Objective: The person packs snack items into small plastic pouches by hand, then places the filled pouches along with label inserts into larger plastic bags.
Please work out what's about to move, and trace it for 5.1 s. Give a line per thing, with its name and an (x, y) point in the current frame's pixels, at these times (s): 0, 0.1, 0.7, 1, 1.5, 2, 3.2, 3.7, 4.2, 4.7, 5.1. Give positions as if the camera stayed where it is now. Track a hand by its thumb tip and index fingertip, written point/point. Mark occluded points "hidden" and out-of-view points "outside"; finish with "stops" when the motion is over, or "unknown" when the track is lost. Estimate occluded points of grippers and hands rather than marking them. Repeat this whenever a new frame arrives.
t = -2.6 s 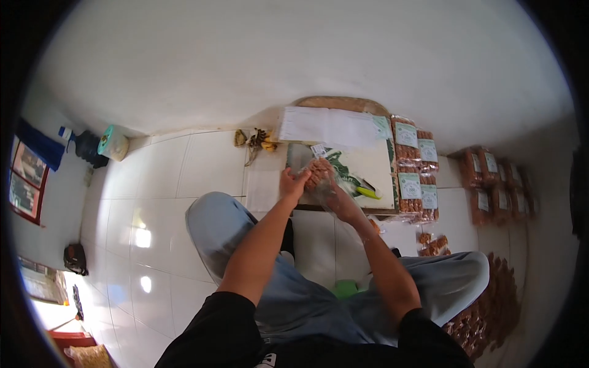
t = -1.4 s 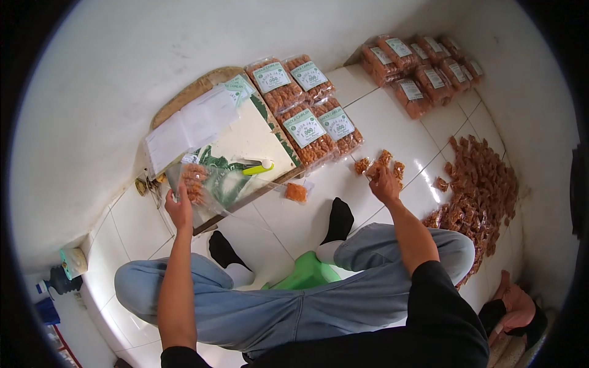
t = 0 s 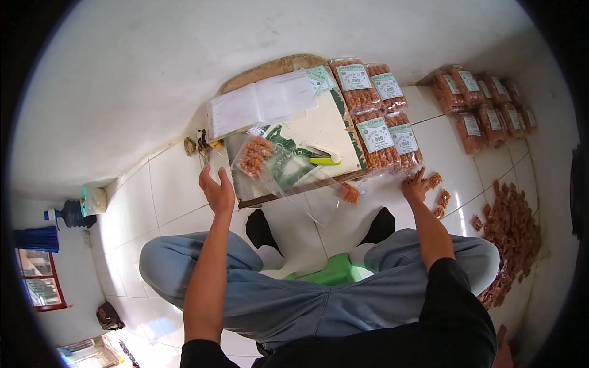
bunch of small snack pouches: hidden hidden (401, 193) (399, 199) (301, 203) (295, 218) (282, 228) (301, 221) (314, 225) (354, 224) (338, 219)
left hand: (222, 169)/(207, 166) (221, 170)/(207, 166) (224, 158)/(208, 153) (247, 156)/(223, 143) (336, 203)/(328, 173) (320, 198)/(321, 186) (305, 194)/(323, 198) (329, 204)/(332, 197) (341, 213)/(330, 201) (335, 231)/(316, 234) (329, 223)/(317, 227)
right hand: (405, 179)/(421, 169) (406, 180)/(419, 169) (399, 192)/(407, 181) (398, 196)/(403, 190) (329, 210)/(323, 178) (335, 205)/(341, 185) (314, 235)/(309, 209) (322, 236)/(346, 194) (331, 243)/(346, 207) (354, 233)/(370, 213) (340, 222)/(351, 209)

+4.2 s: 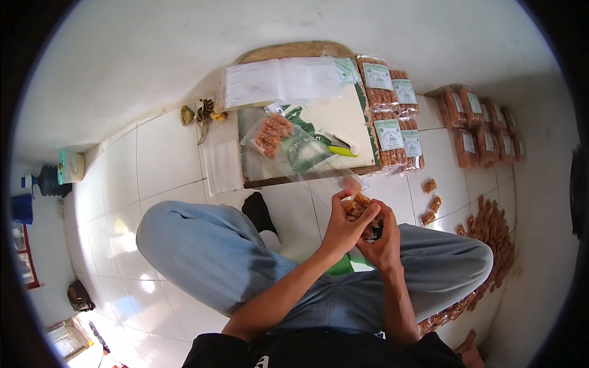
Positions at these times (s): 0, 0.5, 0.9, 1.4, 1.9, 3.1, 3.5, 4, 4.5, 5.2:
bunch of small snack pouches: (363, 213) (375, 216) (358, 208) (360, 206) (345, 201) (322, 174) (320, 174) (316, 181) (297, 179) (291, 171)
left hand: (374, 204)/(354, 191) (348, 222)/(328, 223) (343, 213)/(329, 216) (337, 211)/(328, 220) (335, 215)/(329, 220) (336, 219)/(331, 223) (353, 198)/(346, 187) (337, 203)/(334, 193) (356, 205)/(352, 201) (273, 143)/(264, 127)
right hand: (353, 233)/(375, 199) (369, 226)/(382, 207) (356, 213)/(362, 202) (354, 216)/(367, 195) (352, 193)/(343, 191) (335, 176)/(324, 172) (340, 182)/(326, 178) (331, 178)/(312, 177) (326, 183)/(312, 179) (313, 170)/(305, 175)

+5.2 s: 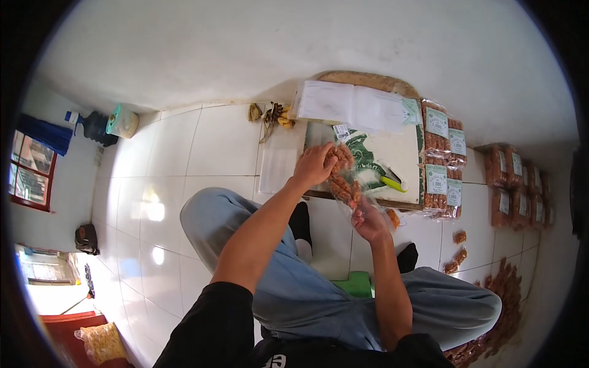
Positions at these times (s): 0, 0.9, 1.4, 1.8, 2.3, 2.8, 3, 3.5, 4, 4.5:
left hand: (335, 160)/(330, 144) (348, 168)/(331, 143) (350, 168)/(330, 143) (355, 171)/(333, 144) (348, 157)/(340, 137) (348, 157)/(336, 139) (347, 156)/(336, 138) (343, 152)/(330, 127) (327, 193)/(355, 157) (337, 198)/(355, 155)
right hand: (365, 194)/(356, 197) (353, 197)/(359, 183) (352, 196)/(357, 181) (342, 187)/(343, 177) (344, 205)/(353, 174) (340, 195)/(350, 174) (344, 199)/(347, 177) (344, 192)/(349, 174) (350, 190)/(348, 168) (339, 194)/(345, 169)

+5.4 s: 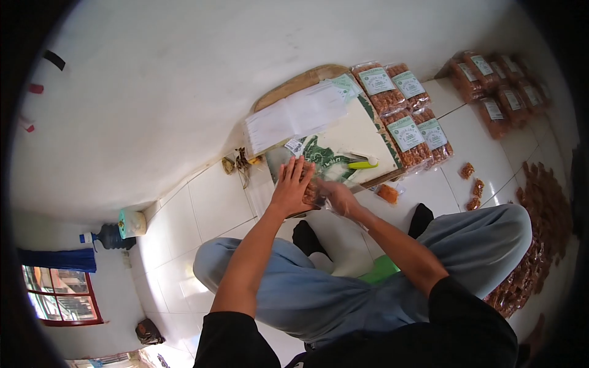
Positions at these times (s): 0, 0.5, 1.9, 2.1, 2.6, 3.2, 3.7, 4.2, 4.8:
bunch of small snack pouches: (476, 195) (476, 195) (477, 198) (479, 187) (475, 190) (436, 202) (430, 199) (427, 201) (434, 204)
right hand: (323, 191)/(313, 180) (416, 228)/(412, 221) (474, 203)/(483, 207) (479, 182)/(490, 178) (474, 184)/(484, 180) (438, 187)/(441, 185) (439, 202)/(439, 187) (423, 196)/(421, 192) (437, 210)/(431, 204)

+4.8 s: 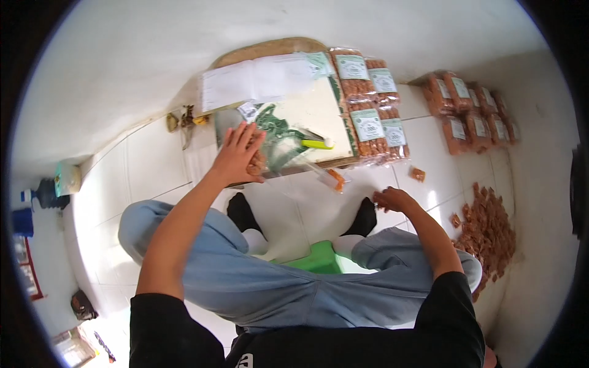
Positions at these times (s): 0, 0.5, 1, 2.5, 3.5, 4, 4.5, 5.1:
bunch of small snack pouches: (380, 200) (387, 185) (379, 188) (325, 190) (281, 155) (278, 153) (278, 152) (269, 148)
right hand: (382, 206)/(377, 199) (384, 187)/(393, 175) (378, 194)/(383, 182) (324, 200)/(322, 190) (292, 149)/(279, 155) (289, 155)/(283, 153) (278, 163)/(278, 150) (277, 154)/(274, 143)

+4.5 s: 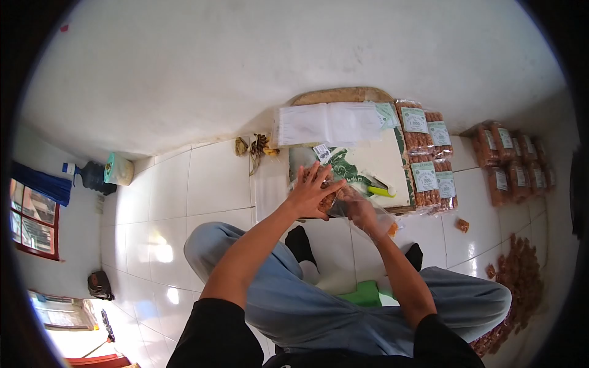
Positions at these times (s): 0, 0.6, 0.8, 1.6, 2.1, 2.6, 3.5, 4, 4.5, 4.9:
bunch of small snack pouches: (344, 193) (338, 189) (339, 189) (340, 186) (340, 187) (337, 184) stops
left hand: (325, 220)/(344, 182) (324, 220)/(345, 185) (327, 219)/(343, 177) (331, 221)/(336, 170) (328, 220)/(338, 174) (329, 215)/(318, 163) (326, 216)/(329, 169) stops
right hand: (344, 204)/(345, 192) (345, 196)/(343, 186) (345, 204)/(346, 183) (347, 199)/(349, 189) (349, 200)/(347, 190) (350, 199)/(344, 193) (351, 197)/(349, 181) (345, 190)/(349, 191) (341, 192)/(344, 193) (336, 202)/(338, 200)

